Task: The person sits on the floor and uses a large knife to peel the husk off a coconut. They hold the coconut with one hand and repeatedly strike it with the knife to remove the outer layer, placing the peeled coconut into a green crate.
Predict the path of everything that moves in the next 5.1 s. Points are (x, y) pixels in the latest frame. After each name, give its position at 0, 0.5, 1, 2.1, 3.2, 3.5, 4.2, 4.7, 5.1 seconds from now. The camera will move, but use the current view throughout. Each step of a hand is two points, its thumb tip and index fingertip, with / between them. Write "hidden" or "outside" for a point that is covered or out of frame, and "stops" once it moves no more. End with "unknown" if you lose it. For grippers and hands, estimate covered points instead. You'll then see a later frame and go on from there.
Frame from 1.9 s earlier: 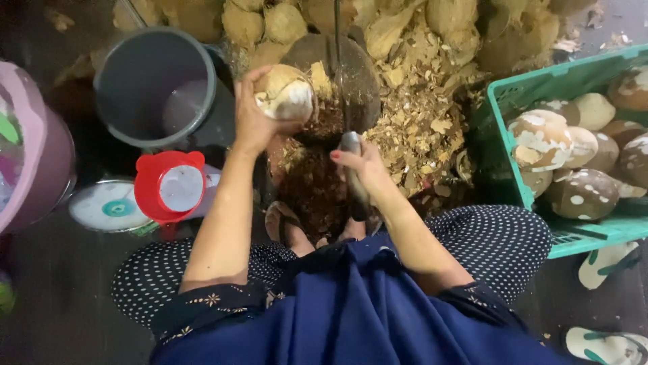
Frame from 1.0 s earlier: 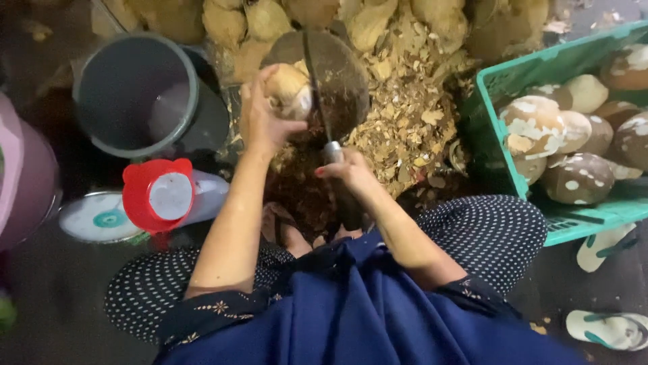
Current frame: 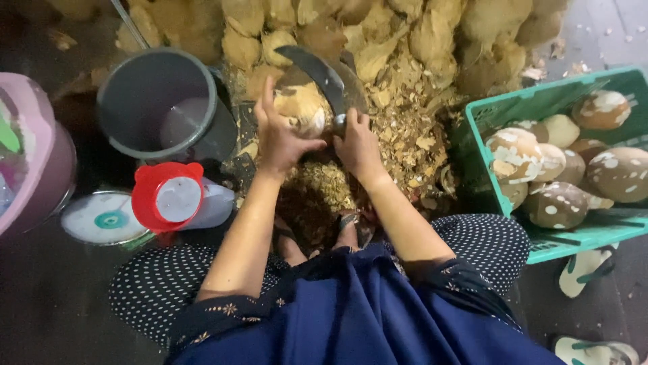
partly peeled coconut: (302, 109) (296, 120) (296, 120) (315, 115) (318, 107) stops
large curved knife: (332, 93) (330, 103) (330, 103) (334, 105) (342, 111) stops
left hand: (327, 140)/(266, 74) (260, 118)/(226, 110) (321, 162)/(277, 99) (346, 141)/(318, 94) (328, 129)/(319, 88) (340, 135)/(319, 89) (340, 135)/(320, 95) (341, 135)/(321, 92) (335, 129)/(322, 91)
right hand: (337, 140)/(349, 123) (347, 183)/(341, 169) (328, 186)/(311, 156) (341, 174)/(356, 153) (344, 178)/(351, 157) (347, 183)/(350, 159) stops

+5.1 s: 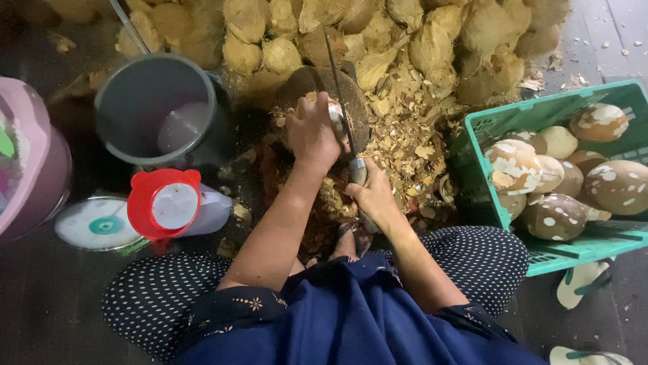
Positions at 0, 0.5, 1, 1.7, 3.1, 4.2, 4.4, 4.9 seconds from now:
large curved knife: (346, 124) (346, 123) (346, 123) (345, 125) (396, 106) (359, 144) (348, 126) (346, 125)
left hand: (336, 139)/(323, 101) (328, 141)/(323, 102) (326, 141)/(324, 104) (336, 143)/(324, 103) (343, 140)/(323, 99) (339, 144)/(309, 96) stops
right hand: (347, 192)/(350, 173) (346, 192)/(349, 174) (345, 192)/(348, 175) (341, 193)/(346, 175) (353, 182)/(368, 171) (336, 179)/(345, 169) (337, 186)/(344, 174) (337, 183)/(341, 177)

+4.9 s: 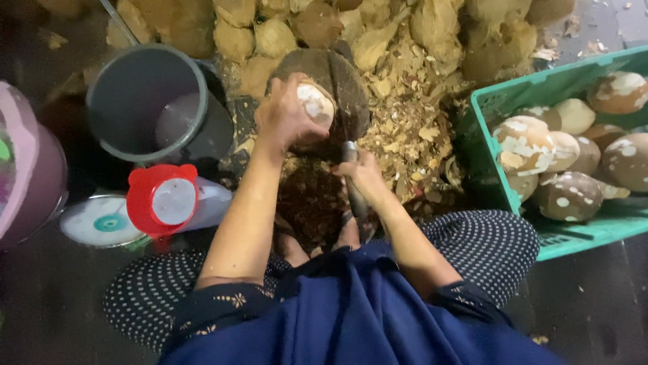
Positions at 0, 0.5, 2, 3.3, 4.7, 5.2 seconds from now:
partly peeled coconut: (309, 107) (310, 108) (306, 117) (298, 124) stops
large curved knife: (341, 114) (346, 122) (348, 99) stops
dark brown peeled coconut with white spots: (569, 197) (569, 197) (595, 193) (618, 185) (574, 201) (574, 201)
left hand: (331, 138)/(305, 83) (329, 138)/(311, 86) (322, 140)/(289, 90) (322, 149)/(281, 91) stops
right hand: (335, 175)/(340, 169) (336, 180)/(342, 170) (547, 201)/(568, 200) (594, 177)/(595, 181) (369, 179)/(394, 153) (373, 159)/(379, 149)

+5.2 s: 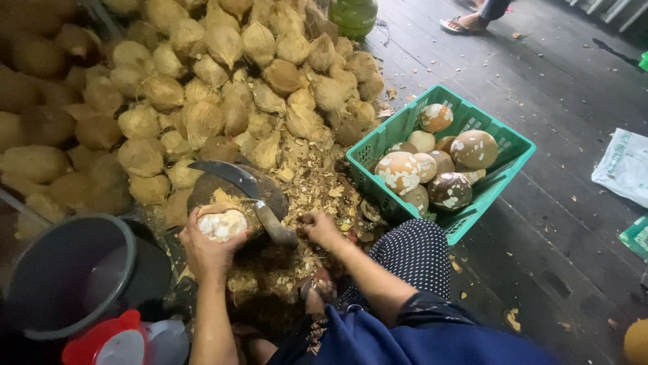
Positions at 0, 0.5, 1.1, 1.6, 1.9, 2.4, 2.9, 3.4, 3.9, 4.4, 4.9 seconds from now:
partly peeled coconut: (222, 225) (221, 219) (216, 229) (219, 223) (223, 226) (224, 229) (225, 224) (226, 224) (239, 214) stops
large curved knife: (251, 191) (251, 191) (250, 192) (259, 217) (266, 217) (262, 221) (255, 205) (257, 234) (263, 212) (266, 210) (269, 215)
left hand: (250, 236)/(196, 210) (235, 225)/(199, 205) (243, 232)/(189, 210) (251, 235)/(196, 210) (253, 239)/(200, 210) (252, 248)/(203, 211) (252, 235)/(206, 201) (249, 244)/(209, 202) (250, 230)/(229, 193) (251, 232)/(221, 193) (254, 235)/(222, 196)
right hand: (299, 230)/(301, 221) (362, 265)/(363, 256) (273, 224)/(275, 212) (296, 279)/(283, 250) (286, 265)/(279, 252) (272, 280)/(270, 262) (285, 267)/(282, 249) (279, 279)/(281, 271) (284, 262)/(285, 248) (278, 262)/(280, 250) (280, 268)/(279, 255)

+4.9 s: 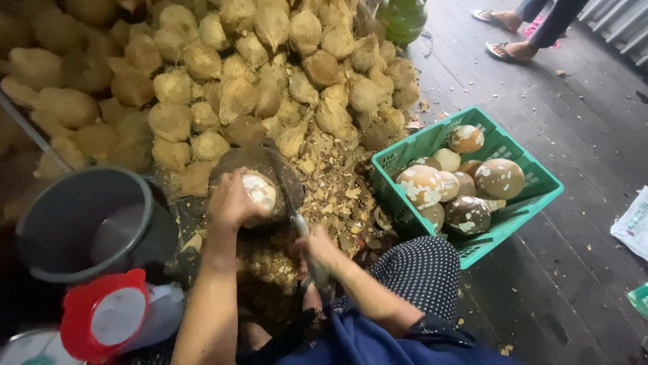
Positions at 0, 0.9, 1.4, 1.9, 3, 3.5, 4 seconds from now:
large curved knife: (291, 201) (296, 175) (288, 191) (282, 187) (293, 173) (290, 167) (298, 169)
left hand: (269, 217)/(245, 173) (268, 217)/(248, 174) (277, 208)/(245, 170) (266, 203)/(253, 172) (278, 210)/(245, 172) stops
right hand: (291, 255)/(292, 242) (286, 235)/(295, 227) (292, 247)/(299, 240) (289, 244)/(288, 231) (282, 240)/(291, 230) (285, 235)/(287, 224) (285, 236)/(296, 231)

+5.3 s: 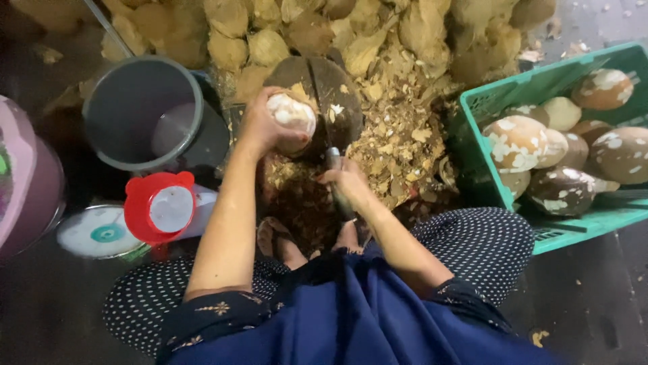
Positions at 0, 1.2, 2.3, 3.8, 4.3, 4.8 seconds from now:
partly peeled coconut: (291, 120) (290, 121) (282, 123) (285, 132) stops
large curved knife: (324, 124) (342, 109) (326, 131) (317, 95) stops
left hand: (305, 145)/(280, 98) (301, 143)/(284, 93) (300, 141)/(264, 99) (308, 156)/(263, 107) stops
right hand: (317, 185)/(324, 181) (311, 184)/(326, 182) (320, 183)/(318, 183) (325, 158)/(333, 123) stops

